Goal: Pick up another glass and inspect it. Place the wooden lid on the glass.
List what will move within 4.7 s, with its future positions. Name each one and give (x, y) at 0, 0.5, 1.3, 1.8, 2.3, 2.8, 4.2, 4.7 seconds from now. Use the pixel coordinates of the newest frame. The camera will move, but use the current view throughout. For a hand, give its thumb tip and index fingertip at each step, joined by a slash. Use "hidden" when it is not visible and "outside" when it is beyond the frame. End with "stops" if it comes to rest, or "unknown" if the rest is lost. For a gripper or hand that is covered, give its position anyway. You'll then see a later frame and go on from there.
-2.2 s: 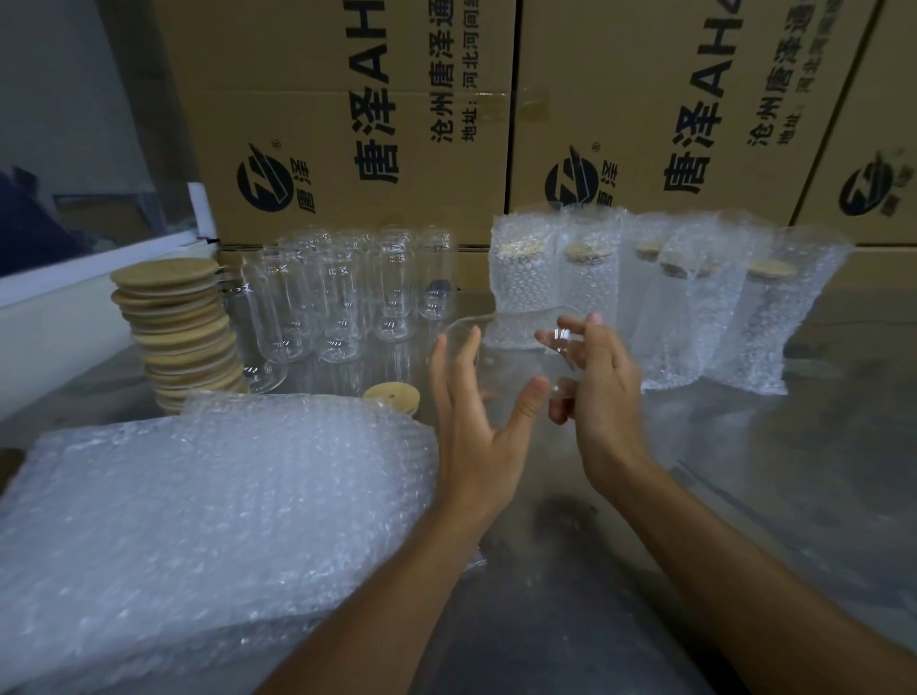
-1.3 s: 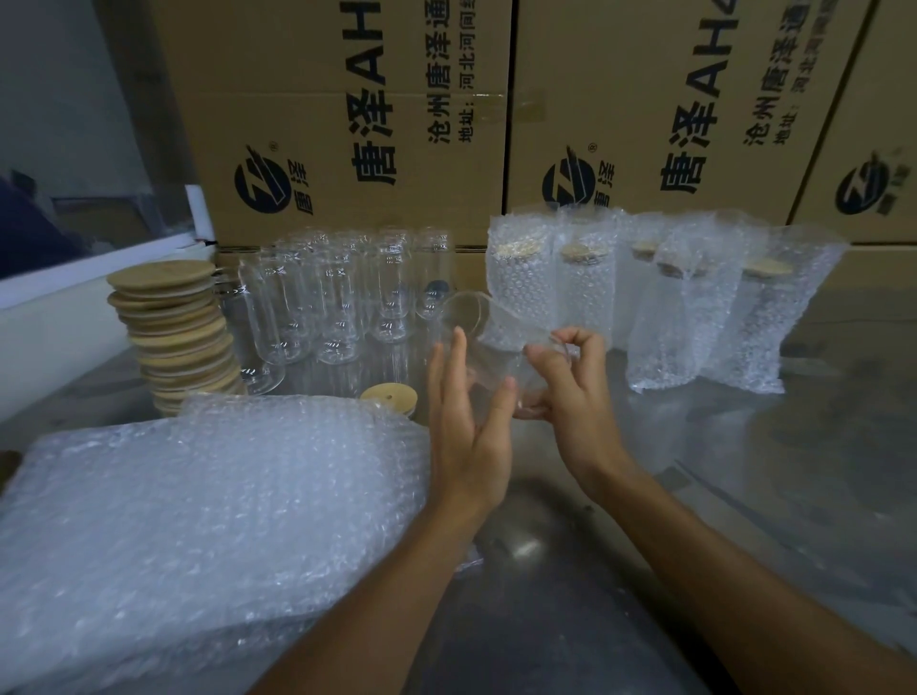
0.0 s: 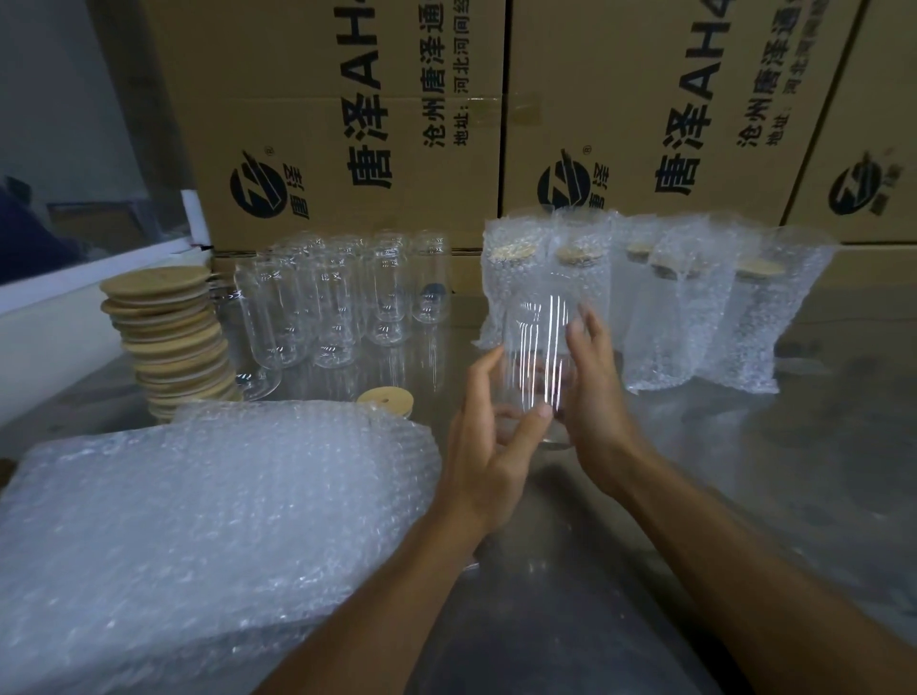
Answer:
clear drinking glass: (539, 361) (524, 367) (525, 371) (518, 369) (513, 374) (514, 375) (502, 383) (496, 379)
round wooden lid: (384, 400) (384, 400) (384, 400) (384, 400) (384, 400) (384, 400) hidden (407, 406)
left hand: (548, 403)/(514, 342) (510, 382)/(493, 341) (512, 377)/(491, 335) (524, 376)/(483, 323) (546, 391)/(478, 330) (557, 424)/(478, 328) (440, 430)/(427, 416) (438, 420)/(420, 422)
right hand: (570, 317)/(574, 291) (559, 317)/(536, 297) (559, 316)/(531, 313) (555, 320)/(518, 325) (553, 331)/(523, 331) (501, 354)/(540, 315) (490, 373)/(533, 317) (509, 371)/(525, 339)

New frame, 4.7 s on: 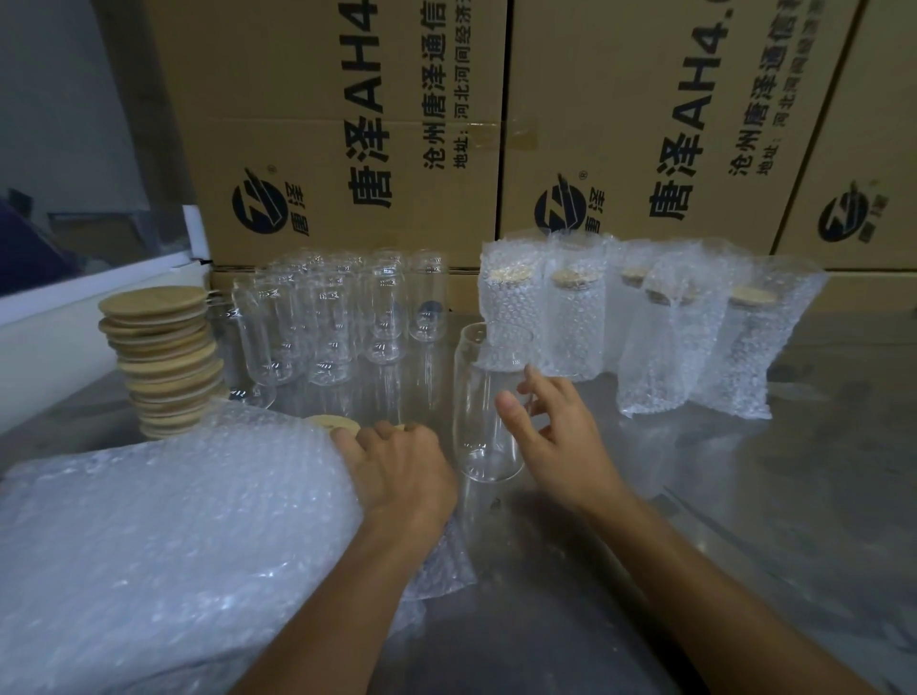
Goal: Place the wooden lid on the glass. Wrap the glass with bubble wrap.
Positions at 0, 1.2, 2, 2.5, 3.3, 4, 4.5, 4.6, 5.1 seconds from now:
clear drinking glass: (491, 403) (493, 393) (497, 411) (484, 402) (502, 397) (533, 386) (563, 395) (564, 393) (564, 376)
round wooden lid: (401, 428) (568, 369) (564, 388) (562, 398) (559, 362) (555, 328) (575, 328) (574, 324) (571, 314)
bubble wrap bag: (298, 504) (298, 504) (298, 504) (298, 504) (298, 504) (298, 504) (322, 505) (324, 503) (378, 418)
left hand: (432, 442)/(414, 443) (558, 434)/(458, 347) (504, 450)/(488, 354) (472, 455)/(519, 370) (494, 465)/(529, 347) (552, 444)/(488, 343) (451, 494)/(442, 471) (439, 503)/(445, 471) (474, 431)/(485, 403)
right hand: (504, 396)/(520, 362) (586, 323)/(556, 338) (549, 349)/(546, 324) (579, 348)/(531, 360) (593, 346)/(552, 334) (494, 385)/(538, 332) (533, 371)/(595, 326) (545, 364)/(607, 324) (490, 394)/(479, 420)

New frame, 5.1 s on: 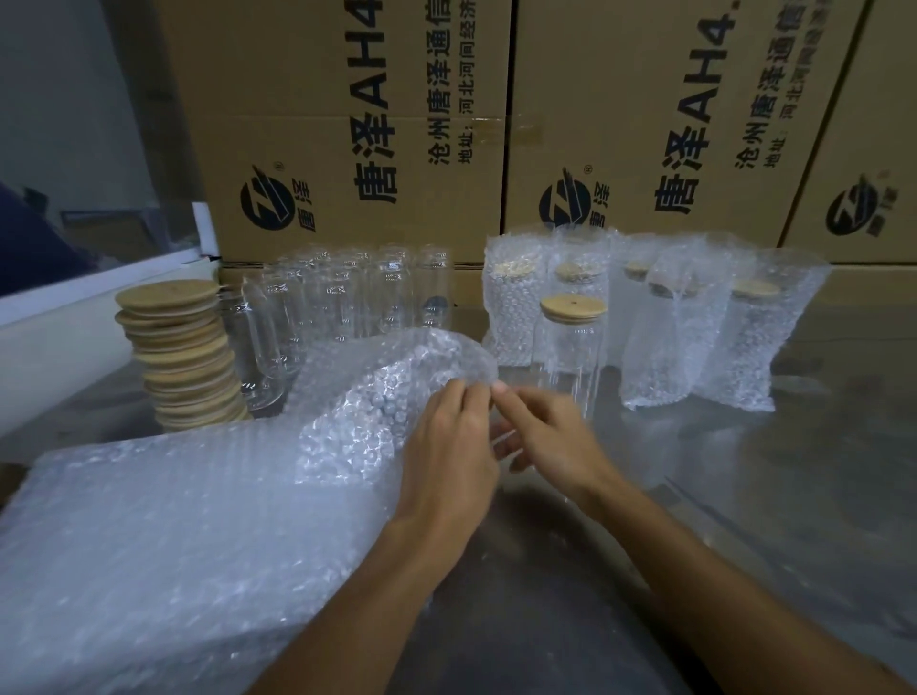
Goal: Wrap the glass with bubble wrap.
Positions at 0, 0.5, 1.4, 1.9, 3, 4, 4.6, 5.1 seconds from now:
clear drinking glass: (566, 367) (566, 367) (566, 367) (566, 367) (525, 364) (478, 413) (486, 413) (488, 384)
round wooden lid: (573, 307) (573, 307) (573, 307) (573, 307) (595, 346) (504, 435) (515, 432) (519, 375)
bubble wrap bag: (384, 404) (403, 387) (438, 387) (458, 412) (447, 416) (450, 391) (436, 389) (453, 378)
left hand: (477, 421)/(489, 394) (486, 420)/(481, 397) (427, 393)/(434, 401) (453, 398)/(449, 414) (448, 404)/(451, 406) (422, 398)/(432, 388) (451, 396)/(466, 388) (467, 374)/(474, 414)
right hand: (493, 385)/(482, 411) (491, 413)/(483, 433) (521, 392)/(543, 414) (537, 384)/(616, 344) (520, 352)/(489, 382) (467, 447)/(479, 379) (470, 462)/(498, 382) (488, 377)/(528, 355)

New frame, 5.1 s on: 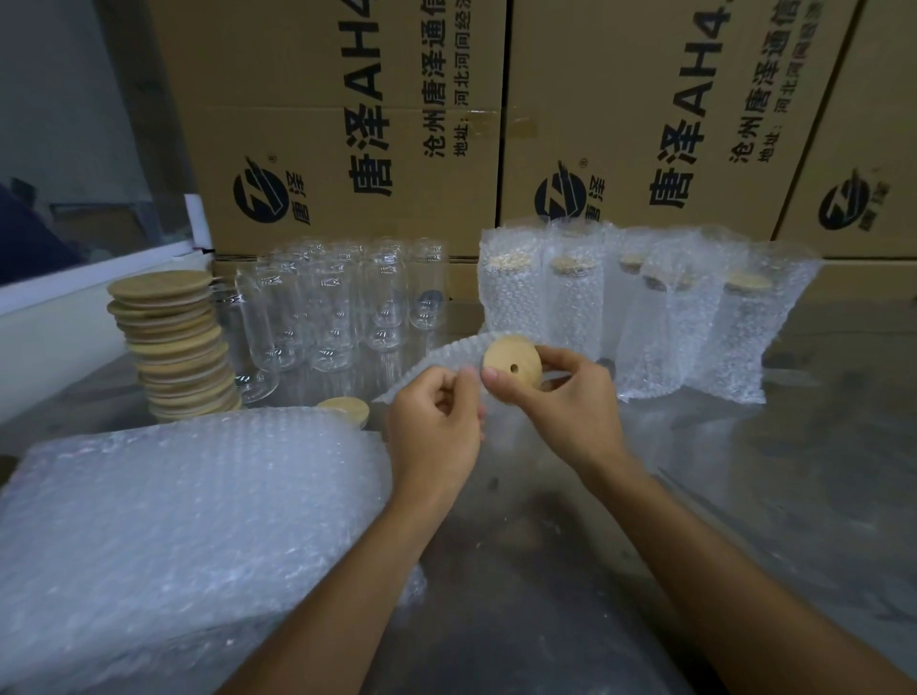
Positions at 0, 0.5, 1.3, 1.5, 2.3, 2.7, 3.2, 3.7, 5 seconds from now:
clear drinking glass: (483, 375) (472, 375) (503, 394) (515, 399) (464, 393) (469, 396) (473, 400) (462, 400) (560, 361)
round wooden lid: (513, 367) (475, 348) (538, 389) (542, 381) (459, 315) (462, 325) (467, 327) (450, 328) (570, 295)
bubble wrap bag: (447, 368) (472, 377) (502, 389) (512, 399) (467, 379) (471, 380) (481, 388) (465, 389) (564, 343)
left hand: (461, 365)/(469, 405) (413, 309)/(437, 342) (567, 447)/(500, 330) (549, 449)/(498, 337) (482, 383)/(439, 322) (494, 375)/(459, 329) (498, 369)/(466, 322) (487, 341)/(433, 320) (499, 369)/(475, 349)
right hand: (483, 369)/(523, 347) (535, 337)/(529, 296) (577, 322)/(575, 342) (578, 322)/(584, 345) (463, 452)/(474, 371) (459, 443)/(502, 350) (503, 349)/(511, 355) (493, 365)/(499, 367) (523, 387)/(581, 358)

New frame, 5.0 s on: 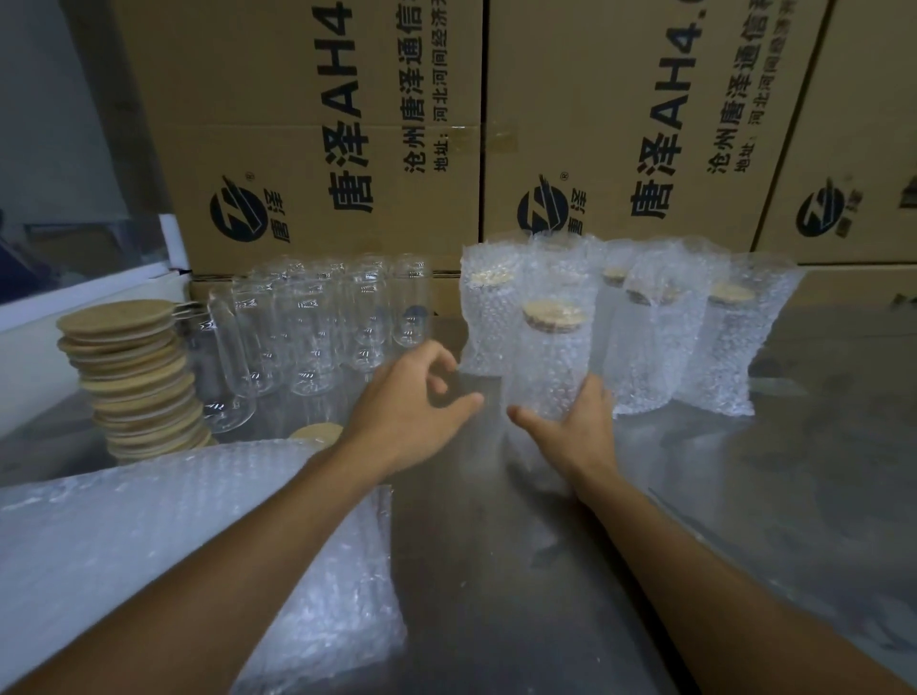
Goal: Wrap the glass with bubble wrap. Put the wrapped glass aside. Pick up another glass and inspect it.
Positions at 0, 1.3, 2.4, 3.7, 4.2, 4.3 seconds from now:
clear drinking glass: (546, 380) (577, 356) stops
round wooden lid: (553, 312) (580, 300) stops
bubble wrap bag: (549, 361) (580, 344) stops
clear drinking glass: (307, 340) (306, 344) (473, 407) (451, 406) (444, 415) (449, 417)
left hand: (482, 393)/(456, 373) (315, 333)/(299, 308) (472, 464)/(432, 376) (488, 430)/(415, 368) (479, 434)/(411, 379) (486, 437)/(414, 378)
right hand: (509, 407)/(567, 375) (527, 361)/(538, 372) (452, 440)/(478, 365) (492, 378)/(472, 351) (478, 385)/(471, 358) (490, 378)/(472, 373)

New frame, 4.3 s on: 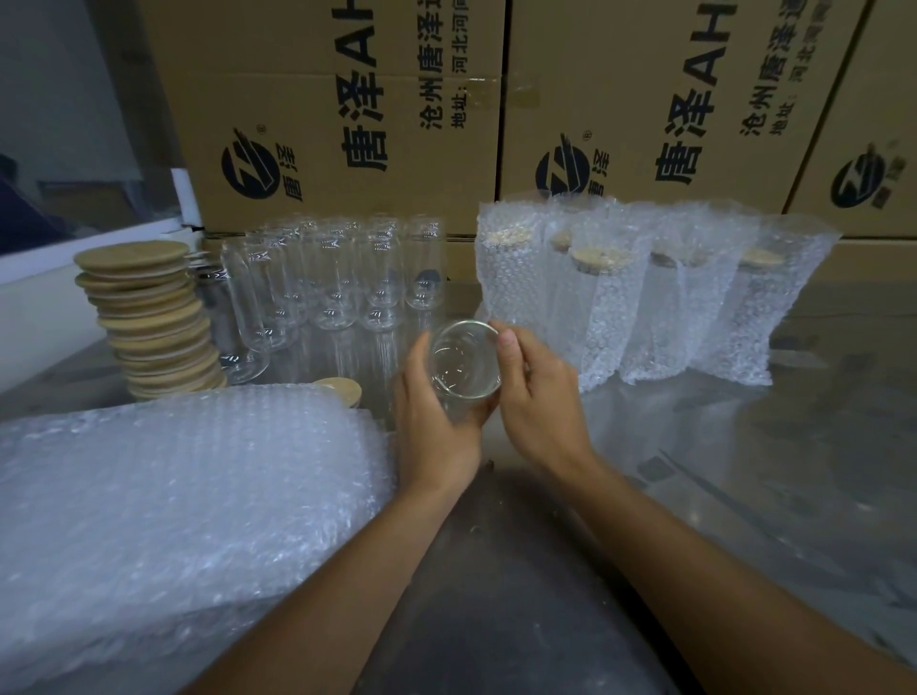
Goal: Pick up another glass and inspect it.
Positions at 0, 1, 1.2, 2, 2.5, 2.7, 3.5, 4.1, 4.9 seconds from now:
clear drinking glass: (463, 367) (453, 346) (474, 362) (481, 360) (480, 353) (484, 353) (482, 344) (496, 352) (496, 366)
left hand: (499, 392)/(428, 332) (455, 349)/(415, 349) (457, 345)/(439, 329) (450, 341)/(467, 363) (456, 347)/(454, 352) (459, 346)/(451, 335) (480, 376)/(452, 339) (505, 380)/(471, 332) (493, 371)/(462, 341)
right hand: (505, 333)/(486, 329) (467, 361)/(475, 304) (476, 346)/(493, 318) (518, 315)/(503, 324) (524, 321)/(510, 306) (526, 317)/(518, 315) (498, 350)/(512, 298) (512, 309)/(533, 269) (497, 315)/(504, 281)

